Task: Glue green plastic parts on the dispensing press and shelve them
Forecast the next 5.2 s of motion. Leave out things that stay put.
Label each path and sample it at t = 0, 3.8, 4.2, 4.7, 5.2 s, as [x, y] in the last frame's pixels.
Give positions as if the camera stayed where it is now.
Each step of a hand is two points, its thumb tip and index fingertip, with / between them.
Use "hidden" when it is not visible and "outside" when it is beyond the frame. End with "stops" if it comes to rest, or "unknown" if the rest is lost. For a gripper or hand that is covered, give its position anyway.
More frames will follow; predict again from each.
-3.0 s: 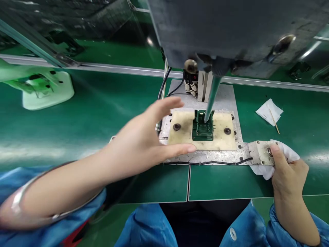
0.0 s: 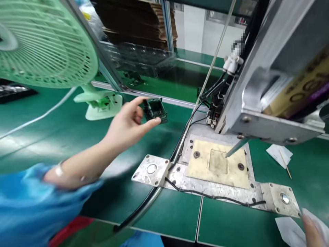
green plastic housing: [155, 110] [187, 89] stops
green plastic housing: [133, 78] [154, 118] [219, 184] [221, 157] [220, 159]
white wiping cloth: [301, 230] hidden [287, 221] [286, 220] [283, 204]
left hand: [160, 121]/[150, 101] [153, 123]/[148, 113] [225, 184]/[219, 162] [220, 169]/[216, 138] [160, 157]/[159, 153]

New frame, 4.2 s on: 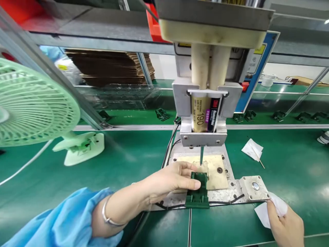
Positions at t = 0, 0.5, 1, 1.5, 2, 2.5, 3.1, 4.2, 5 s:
green plastic housing: [197, 190] [201, 167] stops
white wiping cloth: [271, 209] [271, 209] [264, 194] [266, 193] stops
left hand: [201, 188]/[198, 172] [200, 178]/[196, 151] [145, 182]/[146, 180] [146, 181]/[148, 182] [147, 181]/[148, 183] [149, 181]/[148, 183] stops
right hand: [270, 201]/[266, 202] [269, 202]/[267, 201] [252, 179]/[256, 183] [257, 179]/[260, 184] [257, 179]/[260, 183] stops

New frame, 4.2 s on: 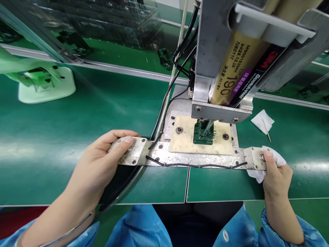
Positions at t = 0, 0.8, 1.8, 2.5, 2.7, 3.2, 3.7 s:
green plastic housing: [204, 132] [204, 132] [204, 130] [195, 182] [197, 189] [195, 188] [207, 207]
white wiping cloth: [267, 163] [267, 163] [263, 164] [278, 185] [231, 205] [239, 217] [217, 219]
left hand: [136, 136]/[135, 137] [139, 136]/[136, 138] [208, 144]/[201, 114] [205, 193]/[204, 156] [204, 202]/[208, 169] [200, 210]/[194, 177] [211, 243]/[203, 198]
right hand: [265, 151]/[261, 153] [265, 151]/[262, 154] [260, 152]/[258, 153] [258, 176]/[269, 170] [215, 210]/[216, 198] [224, 219]/[227, 229] [207, 225]/[206, 232]

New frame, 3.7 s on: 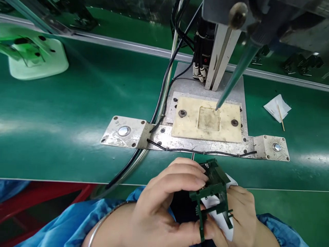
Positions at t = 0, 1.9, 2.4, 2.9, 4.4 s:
green plastic housing: [212, 196] [155, 30] stops
green plastic housing: [85, 19] [77, 7] [117, 44] [122, 86] [208, 117]
white wiping cloth: [221, 206] hidden hidden [276, 164] [278, 163]
left hand: [215, 232]/[209, 188] [80, 1]/outside [122, 43]/[115, 47] [119, 88]/[119, 84] [146, 117]/[145, 104]

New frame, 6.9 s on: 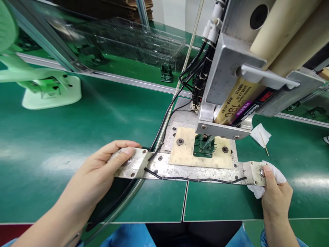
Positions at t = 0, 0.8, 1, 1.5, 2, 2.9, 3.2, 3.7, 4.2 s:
green plastic housing: [204, 146] [204, 146] [204, 146] [204, 146] [204, 146] [205, 144] [201, 158] [192, 219] [187, 225]
white wiping cloth: [267, 179] [267, 179] [267, 179] [267, 179] [267, 179] [264, 180] [264, 180] [273, 179] [217, 245]
left hand: [138, 148]/[137, 148] [139, 148]/[137, 149] [140, 148]/[138, 148] [139, 147]/[137, 149] [140, 146]/[138, 148] [209, 157]/[204, 130] [213, 153]/[206, 149] outside/[193, 187] outside/[164, 217]
right hand: [264, 166]/[263, 167] [264, 166]/[263, 168] [264, 167]/[263, 168] [264, 166]/[263, 168] [264, 167]/[263, 168] [261, 167]/[260, 167] [261, 167]/[259, 167] [268, 167]/[267, 165] outside

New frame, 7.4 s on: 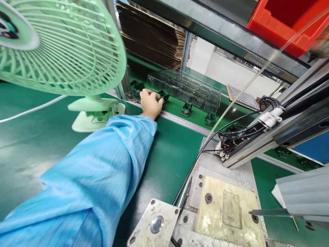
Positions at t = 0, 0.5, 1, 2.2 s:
green plastic housing: [162, 97] [166, 140] [167, 159] [245, 209]
left hand: [163, 99]/[161, 99] [170, 141]/[161, 145] [168, 157]/[162, 150] [247, 234]/[234, 171]

